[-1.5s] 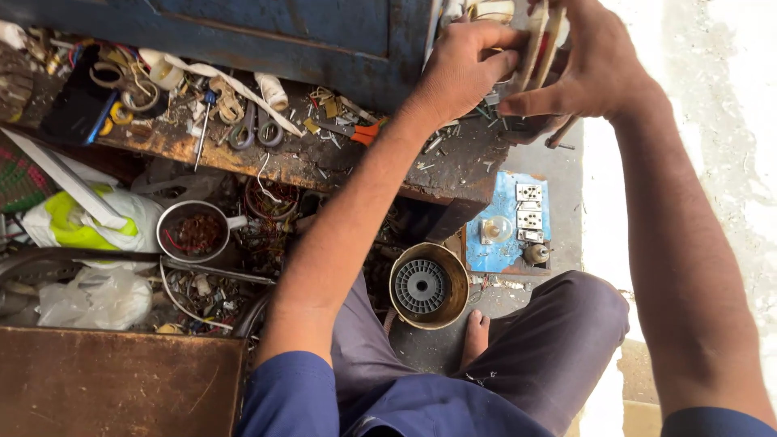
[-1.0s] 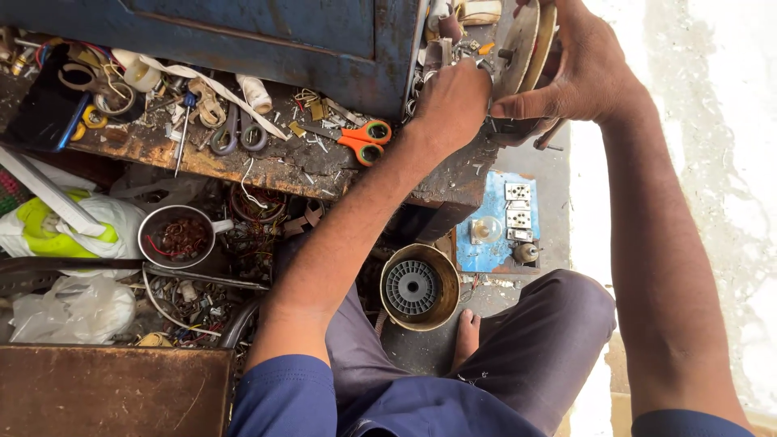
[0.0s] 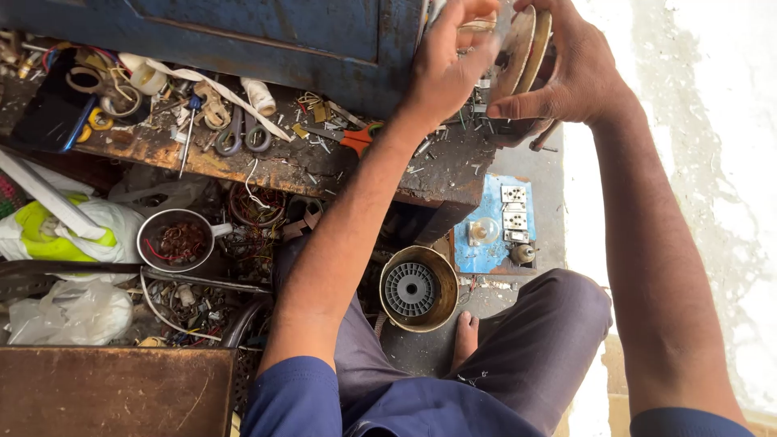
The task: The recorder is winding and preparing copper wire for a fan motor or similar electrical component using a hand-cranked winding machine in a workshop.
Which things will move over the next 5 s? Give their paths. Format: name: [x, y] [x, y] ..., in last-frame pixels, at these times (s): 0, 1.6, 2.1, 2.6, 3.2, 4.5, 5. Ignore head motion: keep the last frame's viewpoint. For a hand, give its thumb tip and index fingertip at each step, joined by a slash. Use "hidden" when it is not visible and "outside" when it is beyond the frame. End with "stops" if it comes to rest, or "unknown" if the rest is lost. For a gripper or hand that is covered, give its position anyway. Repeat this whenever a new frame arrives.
left hand: [510, 31]/[510, 35] [490, 65]/[492, 68] unknown

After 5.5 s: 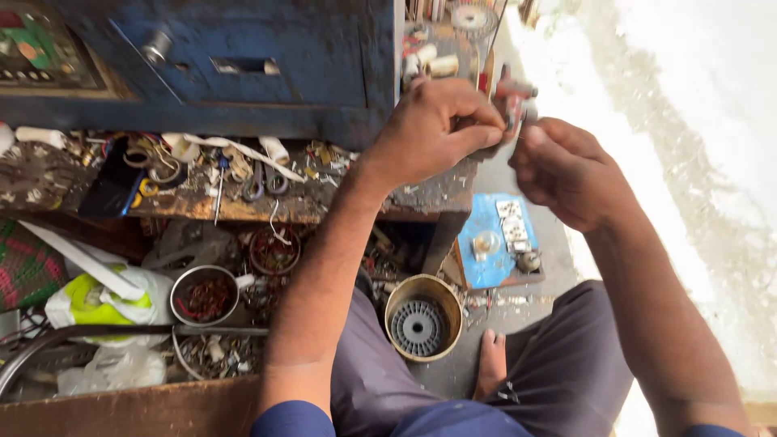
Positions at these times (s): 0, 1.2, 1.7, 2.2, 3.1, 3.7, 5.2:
cream double-disc winding spool: [495, 112] [468, 111] [469, 113] [469, 113] [468, 112] [466, 110] [464, 121]
thin copper wire strand: [510, 136] [460, 98] [463, 92] [461, 99] [459, 143] [462, 155] [466, 201]
left hand: [494, 138]/[494, 131] [448, 107]/[449, 109] [450, 94]/[451, 95] [450, 117]/[446, 116] [458, 106]/[461, 87] [459, 150]/[451, 150] [459, 210]/[464, 209]
right hand: [535, 137]/[523, 159] [472, 75]/[479, 71] [474, 74]/[481, 74] [477, 73]/[484, 71] [467, 174]/[468, 181] [492, 182]/[488, 187] [509, 186]/[501, 188]

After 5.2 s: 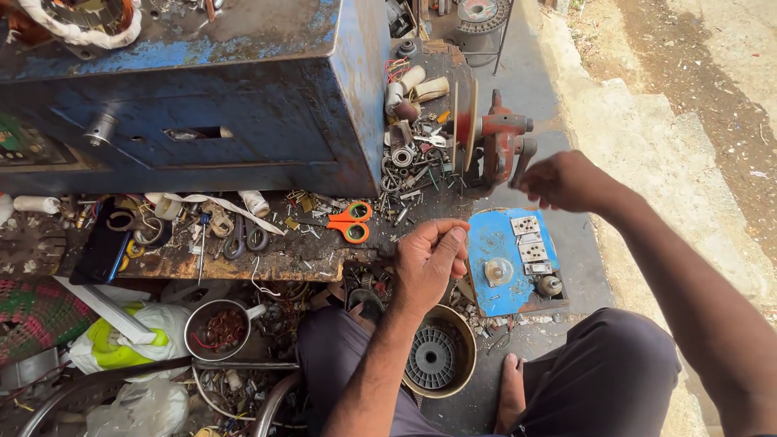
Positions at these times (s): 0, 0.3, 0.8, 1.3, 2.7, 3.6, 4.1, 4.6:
cream double-disc winding spool: [464, 119] [463, 130] [467, 130] [466, 135] [465, 135] [468, 133] [471, 138] [479, 138]
red metal winder crank handle: [523, 164] [535, 123] [536, 117] [539, 134] [535, 164] [535, 173] [532, 185] [539, 155]
thin copper wire strand: [467, 221] [465, 227] [467, 232] [464, 235] [468, 243] stops
left hand: [459, 233]/[467, 229] [457, 238]/[465, 234] [458, 243]/[468, 240] [456, 246]/[466, 243] [459, 254]/[470, 251] stops
right hand: [526, 186]/[518, 188] [561, 99]/[559, 99] [560, 83]/[556, 94] [579, 73]/[569, 95] [578, 168]/[573, 181] [578, 193]/[565, 196] [548, 212]/[538, 213] [552, 152]/[557, 161]

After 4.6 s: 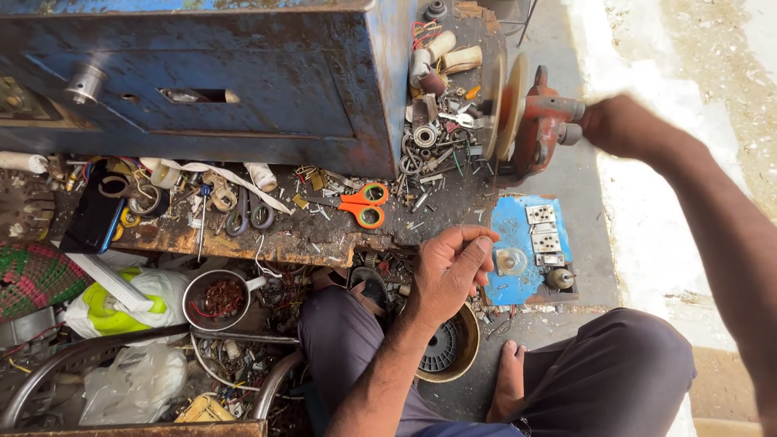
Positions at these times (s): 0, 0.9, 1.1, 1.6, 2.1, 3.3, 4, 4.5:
red metal winder crank handle: [573, 131] [580, 95] [569, 167] [561, 159] [562, 151] [565, 160] [583, 101] [584, 135]
right hand: [588, 129]/[591, 139] [619, 86]/[605, 89] [592, 209]/[593, 210] [569, 188]/[568, 182] [576, 174]/[566, 183] [584, 206]/[580, 201] [639, 46]/[624, 58] [636, 133]/[624, 148]

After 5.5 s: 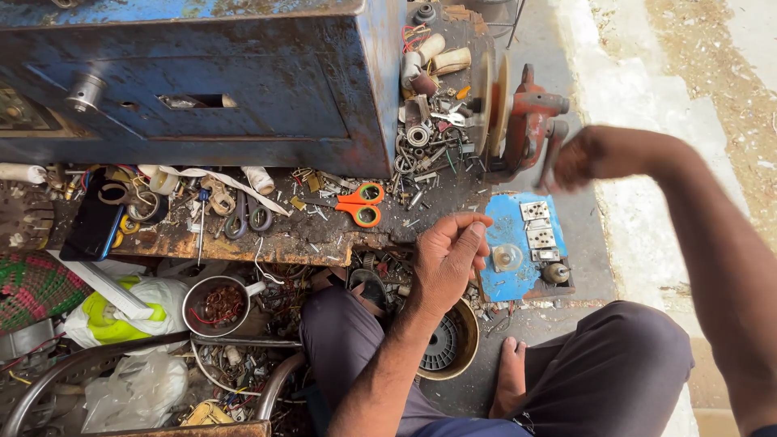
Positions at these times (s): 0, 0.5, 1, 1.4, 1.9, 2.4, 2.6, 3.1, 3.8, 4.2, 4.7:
red metal winder crank handle: [551, 154] [553, 152] [553, 136] [560, 156] [556, 147] [562, 131] [580, 104] [570, 126] [564, 109] [558, 138] [561, 92]
right hand: [567, 177]/[562, 185] [563, 182]/[557, 186] [559, 181]/[545, 181] [580, 183]/[568, 186] [574, 176]/[557, 187] [565, 159]/[556, 158] [651, 42]/[626, 66] [614, 104]/[604, 122] [590, 90]/[581, 97] [562, 160]/[553, 162] [611, 60]/[605, 55]

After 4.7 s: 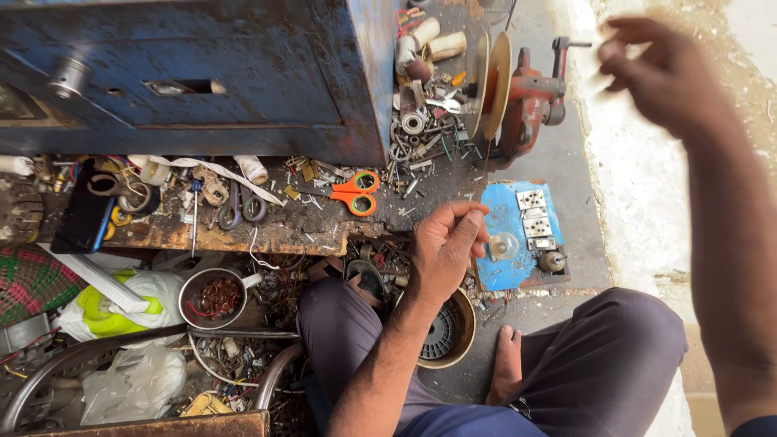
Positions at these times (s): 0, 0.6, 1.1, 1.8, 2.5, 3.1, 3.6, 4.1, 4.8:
red metal winder crank handle: [559, 78] [571, 126] [573, 110] [562, 139] [550, 133] [548, 132] [551, 144] [561, 138] [561, 98]
thin copper wire strand: [484, 202] [480, 228] [481, 232] [480, 231] [480, 227] [482, 228] [481, 227] [474, 219] [483, 119]
left hand: [477, 217]/[486, 213] [473, 243]/[482, 240] [474, 246]/[483, 243] [474, 245]/[483, 242] [474, 241]/[483, 239] [477, 241]/[483, 240] [475, 241]/[483, 237] [471, 234]/[475, 228] [473, 140]/[478, 107]
right hand: [610, 43]/[604, 39] [614, 135]/[601, 143] [619, 109]/[612, 115] [587, 171]/[570, 170] [557, 168]/[549, 168] [554, 156]/[547, 169] [563, 186]/[561, 190] [614, 93]/[609, 92] [556, 70]/[560, 59]

